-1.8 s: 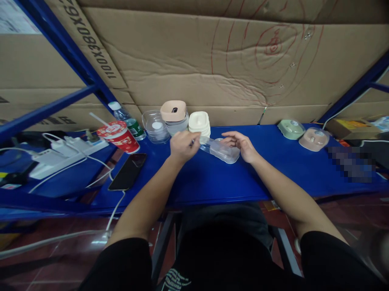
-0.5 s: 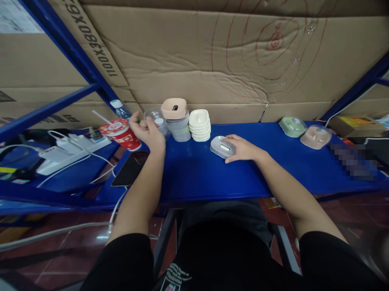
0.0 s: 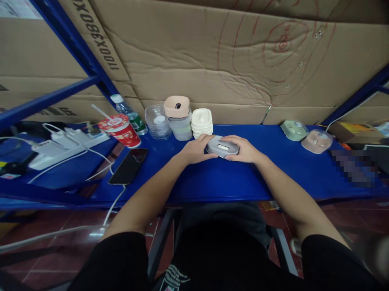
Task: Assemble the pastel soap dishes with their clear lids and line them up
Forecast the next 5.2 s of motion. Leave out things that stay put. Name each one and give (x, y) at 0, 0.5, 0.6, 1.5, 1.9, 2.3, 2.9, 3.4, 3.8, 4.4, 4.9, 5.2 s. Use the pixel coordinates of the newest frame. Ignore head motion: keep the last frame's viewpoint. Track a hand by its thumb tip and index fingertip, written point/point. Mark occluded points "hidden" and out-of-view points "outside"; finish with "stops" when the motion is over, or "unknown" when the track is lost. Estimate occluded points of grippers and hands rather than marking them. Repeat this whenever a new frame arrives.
gray soap dish: (222, 147) (223, 144) (223, 143) (171, 94) (175, 101) stops
cream drip tray: hidden (221, 157) (221, 157) (219, 154) (221, 155) (223, 117) (202, 115) stops
clear plastic lid: (295, 128) (295, 128) (295, 128) (295, 128) (295, 128) (295, 128) (295, 128) (295, 128) (279, 127) (236, 140) (221, 140) (186, 131)
green soap dish: (294, 132) (294, 132) (294, 132) (294, 132) (294, 132) (294, 132) (294, 132) (294, 132) (277, 130) (235, 144) (223, 152) (223, 152)
left hand: (218, 156)/(216, 136) (211, 150)/(214, 138) (209, 147)/(213, 138) (176, 114)/(173, 101) (184, 118)/(170, 101) (187, 122)/(175, 107) (185, 122)/(173, 107) (190, 125)/(179, 110) (197, 129)/(188, 114) (202, 133)/(198, 120) (215, 144)/(216, 136) (164, 118)/(167, 116)
right hand: (225, 159)/(220, 141) (231, 148)/(225, 134) (237, 139)/(227, 134) (224, 158)/(220, 145) (231, 169)/(221, 152) (225, 133)/(230, 123) (196, 125)/(208, 109) (244, 127)/(253, 113) (273, 133)/(283, 127) (237, 155)/(232, 141) (232, 142)/(228, 133) (252, 124)/(247, 125)

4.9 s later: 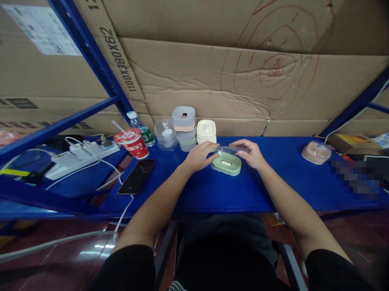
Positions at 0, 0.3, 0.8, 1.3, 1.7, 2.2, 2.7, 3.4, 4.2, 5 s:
clear plastic lid: (225, 151) (192, 143) (158, 122) (160, 119) (164, 131) stops
green soap dish: (226, 163) (226, 163) (226, 163) (226, 163) (226, 163) (224, 160) (224, 158) (225, 158) (235, 152) (202, 111)
left hand: (218, 154)/(219, 147) (173, 131)/(175, 129) (155, 132)/(156, 129) (150, 127)/(150, 129) (157, 128)/(152, 128) (204, 145)/(202, 142) (222, 168)/(221, 147) (221, 168)/(217, 144) (221, 163)/(222, 149) (200, 133)/(192, 125)
right hand: (234, 152)/(230, 145) (252, 136)/(248, 137) (240, 144)/(240, 148) (237, 148)/(237, 151) (236, 150)/(234, 153) (226, 177)/(221, 154) (226, 167)/(222, 152) (226, 165)/(225, 153) (253, 138)/(239, 146) (233, 151)/(232, 141)

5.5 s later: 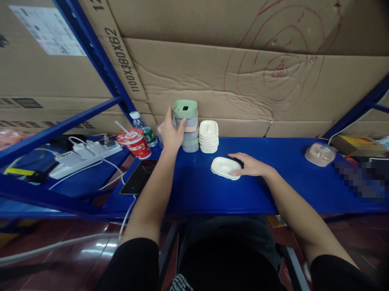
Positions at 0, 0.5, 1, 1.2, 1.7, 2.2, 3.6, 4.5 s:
cream drip tray: (226, 168) (223, 169) (230, 143) (218, 126) (207, 127) stops
clear plastic lid: (321, 152) (321, 152) (321, 152) (321, 152) (321, 152) (323, 154) (219, 169) (148, 112)
pink soap dish: (320, 155) (320, 155) (320, 155) (320, 155) (320, 155) (323, 158) (220, 172) (221, 172)
left hand: (186, 121)/(171, 107) (192, 131)/(174, 116) (194, 134)/(178, 119) (195, 135)/(177, 119) (195, 134)/(178, 119) (195, 134)/(178, 119) (202, 138)/(191, 124) (148, 131)/(140, 121)
right hand: (231, 176)/(226, 156) (237, 180)/(231, 172) (237, 153)/(238, 150) (219, 139)/(220, 137) (208, 139)/(210, 129) (287, 146)/(299, 140) (222, 180)/(214, 165) (238, 149)/(231, 148)

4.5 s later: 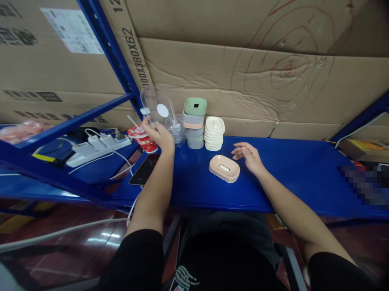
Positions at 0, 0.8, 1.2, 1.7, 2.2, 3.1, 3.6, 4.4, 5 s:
clear plastic lid: (157, 107) (173, 127) stops
pink soap dish: (224, 168) (224, 168) (224, 168) (223, 168) (222, 167) (229, 156) (229, 162) (245, 148) (193, 85)
left hand: (156, 125)/(150, 116) (162, 121)/(161, 123) (177, 125)/(162, 123) (177, 127)/(160, 120) (168, 125)/(158, 119) (228, 162)/(226, 143) (224, 173)/(227, 149) (232, 162)/(236, 146) (198, 107)/(181, 93)
right hand: (242, 147)/(235, 146) (232, 153)/(229, 154) (224, 165)/(223, 157) (223, 171)/(219, 158) (225, 185)/(218, 162) (232, 165)/(226, 152) (230, 165)/(225, 155) (267, 134)/(242, 138) (230, 162)/(229, 157)

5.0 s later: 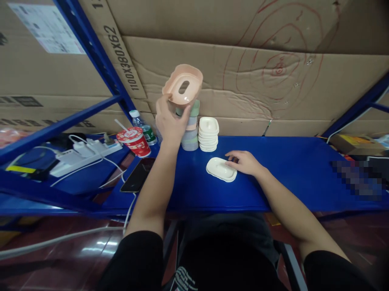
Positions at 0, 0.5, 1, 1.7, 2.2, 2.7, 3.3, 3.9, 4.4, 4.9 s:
pink soap dish: (183, 86) (187, 101) stops
cream drip tray: (221, 169) (221, 169) (227, 159) (210, 123) stops
left hand: (190, 109)/(171, 94) (199, 105)/(178, 94) (196, 122)/(179, 107) (195, 134)/(185, 124) (197, 136)/(193, 130) (221, 165)/(219, 157) stops
right hand: (225, 163)/(225, 157) (232, 188)/(221, 164) (238, 169)/(238, 163) (207, 128)/(211, 124) (222, 129)/(229, 120) (233, 148)/(234, 145) (226, 160)/(224, 153) stops

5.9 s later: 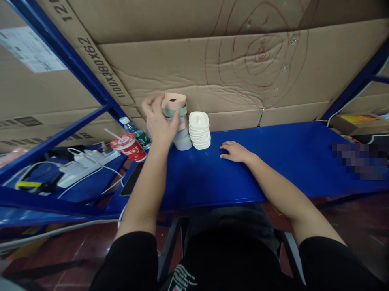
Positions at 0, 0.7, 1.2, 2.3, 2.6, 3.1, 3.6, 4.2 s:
pink soap dish: hidden (174, 101) (174, 101) (174, 101) (176, 101) (168, 100) (170, 81) (214, 143)
cream drip tray: (199, 120) (199, 120) (201, 121) (215, 161) stops
right hand: (221, 157)/(219, 149) (220, 157)/(218, 150) (220, 157)/(219, 149) (224, 155)/(220, 151) (223, 155)/(220, 150) (222, 156)/(220, 152) (220, 148)/(221, 141) (225, 135)/(230, 147)

